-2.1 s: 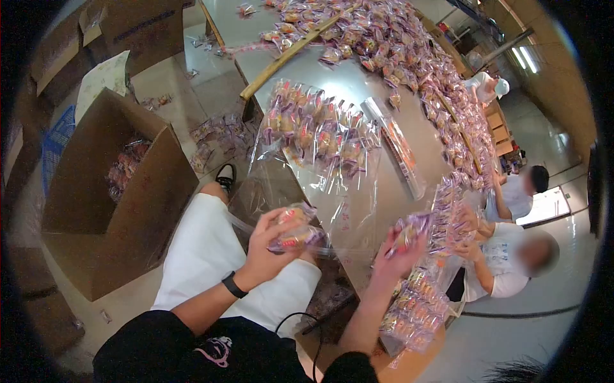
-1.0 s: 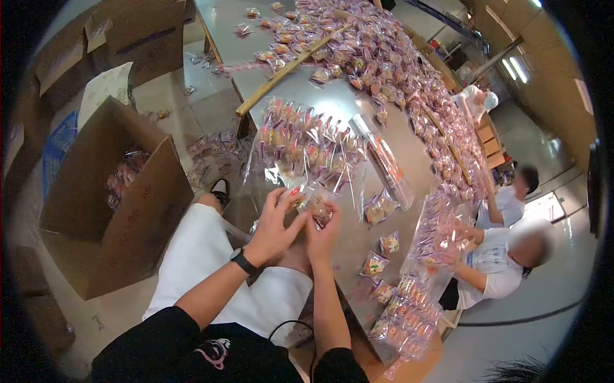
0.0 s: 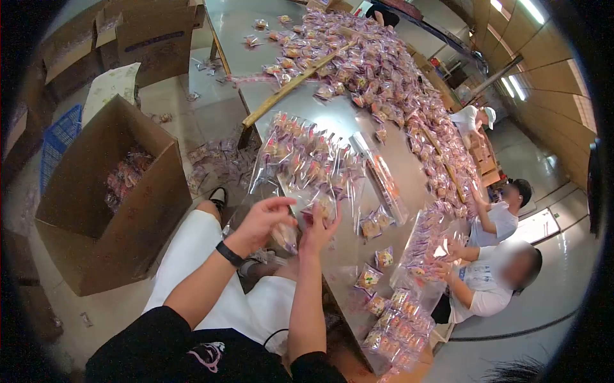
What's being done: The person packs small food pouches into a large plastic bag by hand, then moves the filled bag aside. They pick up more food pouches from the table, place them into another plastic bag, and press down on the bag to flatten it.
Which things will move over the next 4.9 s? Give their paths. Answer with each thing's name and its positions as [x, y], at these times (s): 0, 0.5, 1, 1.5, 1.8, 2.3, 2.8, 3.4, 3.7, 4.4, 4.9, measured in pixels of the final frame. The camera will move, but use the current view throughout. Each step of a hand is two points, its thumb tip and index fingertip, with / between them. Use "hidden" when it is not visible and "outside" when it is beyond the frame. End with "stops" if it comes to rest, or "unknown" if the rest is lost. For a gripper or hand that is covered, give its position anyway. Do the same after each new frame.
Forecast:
large clear plastic bag of pouches: [305, 172] [308, 168] [307, 165] [312, 162] [310, 165] [308, 168] [308, 163] [304, 160] stops
handful of purple-edged food pouches: [305, 218] [316, 184] [313, 174] [316, 175] [339, 181] [345, 194] [339, 187] [333, 188] [336, 173] [332, 176] [332, 176]
left hand: [289, 213]/[296, 200] [300, 190]/[308, 171] [303, 174]/[305, 168] [298, 174]/[302, 154] [294, 178]/[294, 160] [320, 185]/[328, 177] [316, 179]/[323, 168] [312, 176]/[320, 168] [313, 175]/[319, 169] [311, 173]/[314, 163] [307, 170]/[312, 163]
right hand: [313, 207]/[335, 202] [312, 190]/[333, 178] [316, 186]/[328, 173] [306, 188]/[323, 167] [284, 218]/[299, 191] [339, 200]/[348, 194] [323, 191]/[348, 185] [316, 201]/[334, 200] [328, 186]/[342, 187] [319, 180]/[329, 172] [315, 181]/[326, 165]

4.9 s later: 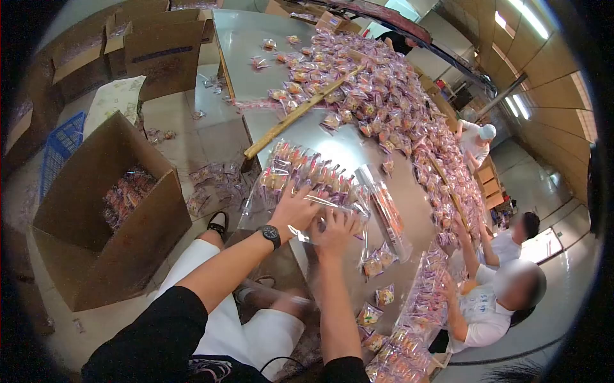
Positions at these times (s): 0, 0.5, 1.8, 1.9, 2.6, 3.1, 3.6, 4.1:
left hand: [309, 209]/[316, 201] [322, 215]/[331, 208] [318, 218]/[333, 194] [313, 214]/[326, 188] [295, 203]/[310, 181] [296, 199]/[306, 180] [313, 225]/[324, 206] [346, 240]/[363, 228]
right hand: [317, 220]/[330, 204] [334, 229]/[348, 207] [325, 225]/[344, 205] [322, 227]/[348, 204] [306, 218]/[323, 194] [305, 216]/[321, 196] [303, 280]/[307, 269] [346, 268]/[362, 256]

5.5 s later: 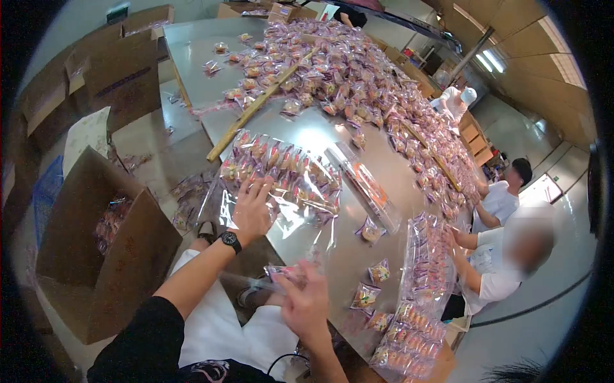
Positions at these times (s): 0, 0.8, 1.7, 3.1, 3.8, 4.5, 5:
small bunch of purple-edged food pouches: [291, 275] [281, 250] [298, 208] [298, 203] hidden hidden hidden
left hand: [274, 208]/[276, 193] [278, 205]/[275, 178] [274, 199]/[274, 186] [270, 194]/[275, 175] [271, 193]/[277, 175] [274, 199]/[278, 177] [277, 194]/[272, 165]
right hand: [289, 291]/[281, 273] [272, 250]/[291, 242] [288, 207]/[307, 194] [280, 201]/[290, 181] [279, 201]/[293, 183] [279, 207]/[294, 190] [279, 204]/[297, 184]

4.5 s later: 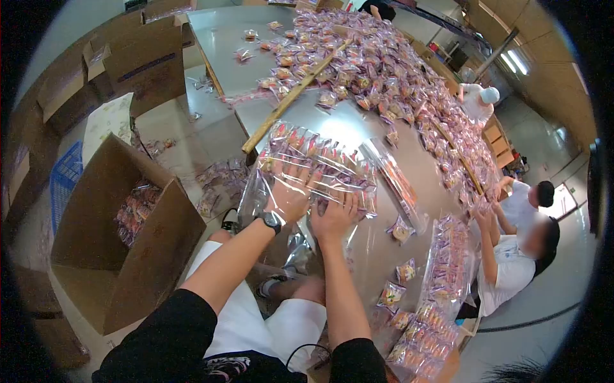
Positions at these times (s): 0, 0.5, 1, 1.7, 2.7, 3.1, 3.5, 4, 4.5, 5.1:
large clear plastic bag of pouches: [312, 182] [313, 184] [317, 185] [316, 184] [316, 184] [317, 184] [317, 184] [324, 178] [327, 188] [327, 188]
left hand: [311, 194]/[318, 172] [315, 190]/[312, 160] [316, 191]/[321, 161] [310, 193]/[301, 162] [295, 186]/[294, 158] [300, 188]/[294, 161] [300, 189]/[301, 156] [304, 186]/[315, 160] [269, 294]/[278, 278] [241, 278]/[232, 249]
right hand: [316, 202]/[333, 186] [317, 200]/[336, 181] [318, 198]/[340, 181] [319, 198]/[335, 184] [319, 198]/[336, 182] [319, 198]/[333, 183] [323, 202]/[340, 179] [335, 191]/[344, 175] [323, 337]/[328, 330] [396, 240]/[406, 225]

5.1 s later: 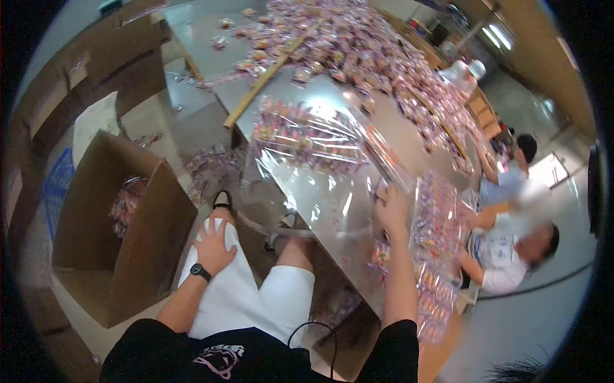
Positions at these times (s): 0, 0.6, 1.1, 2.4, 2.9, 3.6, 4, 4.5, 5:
large clear plastic bag of pouches: [307, 158] [307, 158] [318, 153] [305, 153] [316, 152] [321, 154] [315, 156] stops
purple-edged food pouch: [383, 191] [303, 224] [351, 208] [280, 179] [306, 186] [299, 189] [291, 184] stops
left hand: [233, 250]/[222, 221] [228, 239]/[212, 214] [221, 237]/[205, 213] [250, 218]/[241, 201] [310, 232]/[310, 222] [219, 234]/[203, 220] [229, 225]/[210, 207] [231, 217]/[216, 205] [226, 194]/[214, 189]
right hand: [380, 200]/[388, 184] [300, 225]/[310, 207] [345, 201]/[356, 185] [270, 180]/[276, 164] [305, 187]/[314, 173] [296, 197]/[308, 174] [310, 212]/[320, 192] [324, 113]/[350, 96] [298, 75]/[321, 53]

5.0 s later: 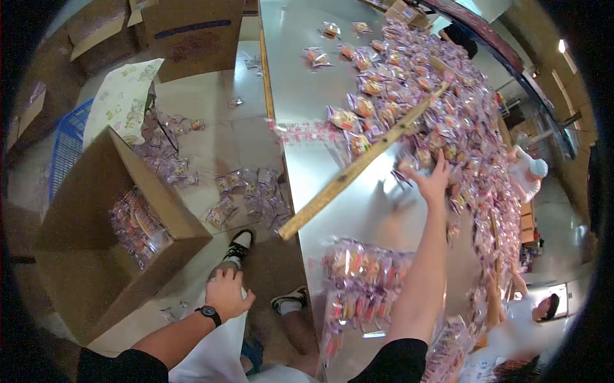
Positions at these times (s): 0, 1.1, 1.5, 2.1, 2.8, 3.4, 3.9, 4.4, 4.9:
handful of purple-edged food pouches: [422, 158] [414, 152] [409, 147] [406, 147] [414, 151] [449, 351] outside outside [377, 382]
purple-edged food pouch: hidden hidden hidden hidden hidden hidden [380, 377] outside [344, 378]
left hand: [249, 294]/[237, 274] [248, 295]/[238, 274] [245, 294]/[236, 277] [246, 291]/[237, 276] [239, 289]/[233, 277] [231, 299]/[224, 293] [232, 315]/[227, 307] outside outside/[344, 379]
right hand: [404, 170]/[443, 150] [401, 167]/[417, 154] [404, 165]/[414, 131] [406, 165]/[409, 135] [411, 170]/[414, 151] [428, 364]/[455, 342] outside outside/[379, 379] outside/[386, 369]

